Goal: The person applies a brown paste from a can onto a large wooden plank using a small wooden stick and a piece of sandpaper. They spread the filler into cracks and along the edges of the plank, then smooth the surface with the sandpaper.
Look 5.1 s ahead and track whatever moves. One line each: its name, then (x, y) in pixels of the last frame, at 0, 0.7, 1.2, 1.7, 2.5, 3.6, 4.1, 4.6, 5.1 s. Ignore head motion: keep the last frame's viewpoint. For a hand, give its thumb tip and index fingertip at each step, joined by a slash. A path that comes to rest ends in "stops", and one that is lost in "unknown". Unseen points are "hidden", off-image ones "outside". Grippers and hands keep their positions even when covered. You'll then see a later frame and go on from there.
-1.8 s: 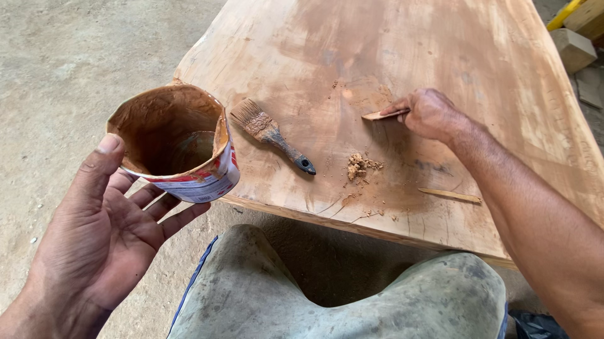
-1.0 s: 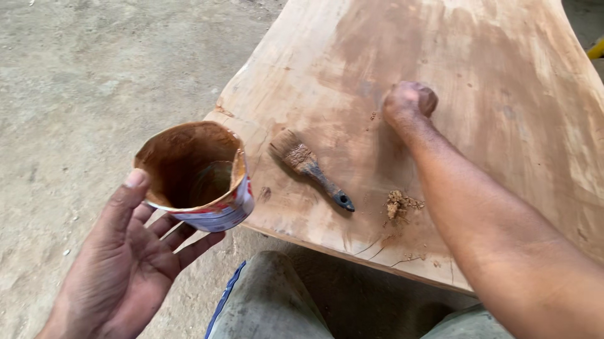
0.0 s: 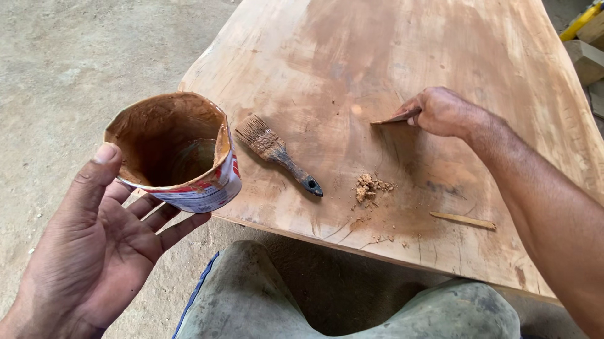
red and white can of brown filler: (176, 153) (168, 158) (159, 164) (172, 162) (161, 160) (144, 163) (137, 163) (138, 158) (142, 166)
small flat scraper card: (393, 120) (396, 107) (399, 97) (402, 177) hidden (408, 156) (318, 113) (388, 144) (398, 141)
left hand: (106, 149)/(150, 147) (94, 156)/(154, 148) (86, 159)/(136, 158) (109, 159)/(157, 151) (93, 155)/(146, 156) (61, 166)/(130, 159) (57, 163)/(118, 158) (58, 161)/(126, 165) (60, 166)/(123, 159)
right hand: (417, 120)/(396, 120) (377, 107)/(382, 118) (420, 100)/(406, 96) (429, 175)/(397, 175) (353, 130)/(351, 137) (427, 157)/(421, 161) (337, 95)/(341, 102) (416, 146)/(394, 144) (398, 141)/(414, 159)

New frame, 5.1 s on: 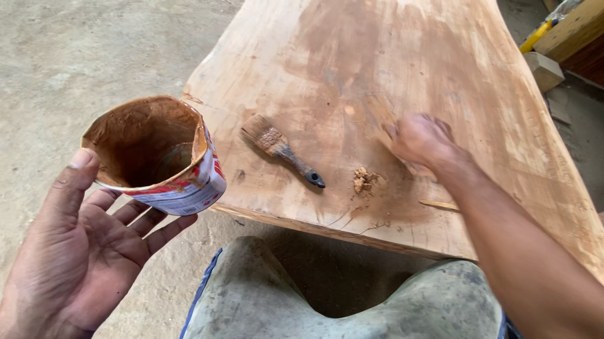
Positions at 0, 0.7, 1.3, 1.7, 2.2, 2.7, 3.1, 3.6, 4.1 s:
red and white can of brown filler: (156, 155) (145, 146) (157, 154) (152, 153) (151, 154) (158, 154) (151, 158) (149, 151) (146, 166)
small flat scraper card: (390, 137) (352, 92) (391, 148) (378, 133) (364, 115) (368, 80) (263, 83) (365, 116) (387, 75)
left hand: (87, 150)/(135, 150) (70, 149)/(126, 145) (91, 147)/(136, 154) (86, 147)/(135, 154) (85, 150)/(128, 163) (91, 148)/(137, 156) (87, 148)/(128, 155) (82, 152)/(127, 162) (74, 166)/(126, 164)
right hand: (389, 137)/(405, 154) (368, 92)/(358, 91) (388, 143)/(387, 149) (326, 87)/(328, 90) (384, 120)/(372, 120) (380, 95)/(380, 99) (274, 84)/(279, 89) (385, 120)/(375, 119) (396, 79)/(391, 75)

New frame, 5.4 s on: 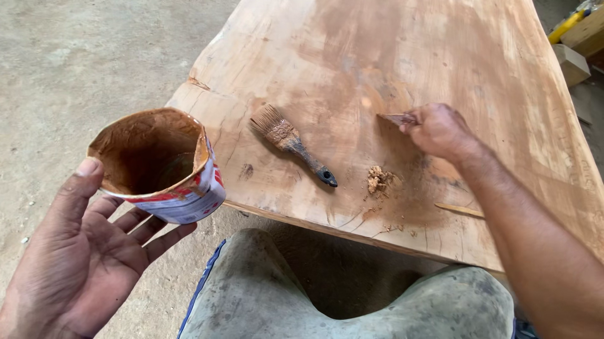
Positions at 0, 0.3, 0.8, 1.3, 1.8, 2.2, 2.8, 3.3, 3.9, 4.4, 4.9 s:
red and white can of brown filler: (159, 166) (156, 186) (163, 235) (186, 238) (194, 239) (187, 237) (182, 237) (169, 244) (167, 240) stops
small flat scraper card: (395, 120) (384, 140) (408, 178) (398, 176) (382, 206) (404, 206) (377, 218) (391, 199) (370, 216) (356, 219) (392, 241)
left hand: (92, 161)/(139, 163) (84, 190)/(136, 181) (107, 238)/(157, 235) (131, 243)/(171, 238) (142, 242)/(183, 237) (133, 242)/(171, 236) (131, 238)/(174, 238) (113, 248)/(161, 242) (118, 246)/(155, 246) (124, 243)/(163, 242) (115, 246)/(162, 233)
right hand: (405, 131)/(405, 135) (396, 143)/(398, 152) (434, 191)/(417, 181) (426, 186)/(404, 177) (403, 221)/(377, 208) (406, 212)/(390, 207) (393, 236)/(368, 229) (411, 212)/(400, 200) (383, 224)/(374, 209) (386, 221)/(354, 218) (426, 237)/(389, 235)

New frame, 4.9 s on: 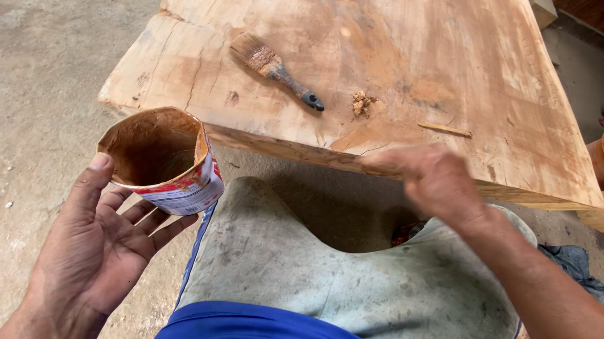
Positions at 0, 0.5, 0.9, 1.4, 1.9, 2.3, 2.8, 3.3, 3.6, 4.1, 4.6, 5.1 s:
red and white can of brown filler: (161, 161) (169, 164) (162, 167) (163, 162) (162, 161) (156, 157) (167, 153) (188, 158) (194, 156) (191, 154) (195, 156) (176, 159)
small flat scraper card: (377, 165) (337, 144) (360, 141) (392, 129) (354, 140) (417, 141) (349, 162) (364, 149) (369, 159) (376, 165) (379, 174) (357, 151)
left hand: (105, 158)/(150, 163) (113, 159)/(158, 170) (108, 158)/(153, 172) (107, 156)/(145, 167) (104, 153)/(152, 165) (96, 155)/(142, 170) (111, 152)/(149, 165) (141, 151)/(172, 169) (144, 150)/(176, 165) (140, 145)/(178, 157) (144, 148)/(180, 155) (125, 152)/(168, 165)
right hand: (408, 157)/(374, 160) (359, 149)/(351, 151) (379, 151)/(352, 140) (415, 139)/(400, 134) (360, 145)/(346, 140) (420, 150)/(406, 143) (366, 166)/(344, 164) (389, 152)/(378, 154) (392, 175)/(373, 161) (400, 161)/(382, 161) (404, 175)/(388, 170) (365, 158)/(355, 151)

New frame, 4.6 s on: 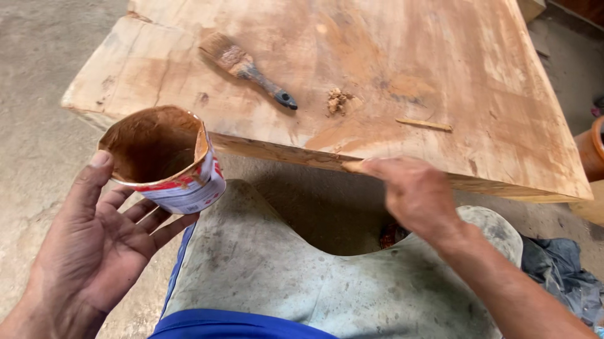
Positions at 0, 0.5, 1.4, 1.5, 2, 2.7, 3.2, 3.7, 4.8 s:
red and white can of brown filler: (163, 160) (144, 164) (152, 164) (158, 163) (136, 166) (139, 165) (137, 160) (126, 158) (161, 147)
small flat scraper card: (360, 167) (333, 145) (358, 197) (342, 175) (371, 123) (378, 134) (334, 138) (284, 95) (386, 124)
left hand: (102, 155)/(150, 160) (84, 160)/(139, 171) (92, 160)/(139, 171) (99, 160)/(147, 173) (71, 164)/(130, 175) (75, 164)/(132, 170) (75, 160)/(128, 174) (54, 158)/(118, 170) (98, 142)/(142, 157)
right hand: (384, 167)/(368, 163) (342, 152)/(332, 145) (375, 181)/(377, 176) (362, 167)/(365, 162) (369, 136)/(359, 114) (388, 145)/(372, 134) (357, 146)/(331, 129) (287, 117)/(290, 117) (388, 127)/(373, 127)

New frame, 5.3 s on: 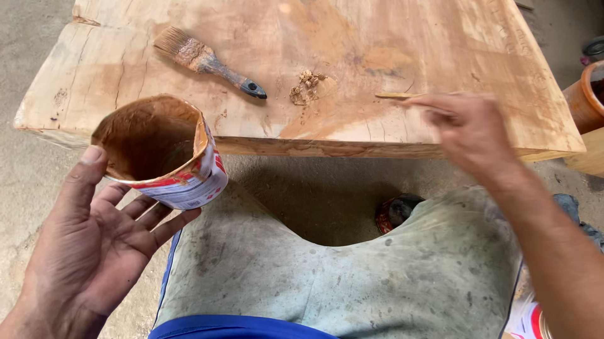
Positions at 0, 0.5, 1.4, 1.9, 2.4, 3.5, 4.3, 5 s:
red and white can of brown filler: (161, 152) (174, 153) (180, 131) (213, 129) (223, 128) (219, 124) (216, 125) (217, 120)
small flat scraper card: (415, 105) (405, 142) (402, 144) (376, 135) (393, 113) (413, 127) (382, 130) (365, 149)
left hand: (93, 154)/(136, 154) (115, 147)/(162, 157) (116, 130)/(158, 126) (154, 123)/(202, 122) (163, 126)/(205, 118) (163, 117)/(207, 120) (163, 117)/(214, 124) (138, 108)/(229, 117)
right hand: (428, 115)/(408, 107) (434, 146)/(401, 141) (411, 152)/(394, 141) (392, 146)/(373, 148) (397, 122)/(383, 117) (428, 134)/(407, 126) (392, 151)/(376, 124) (388, 150)/(362, 144)

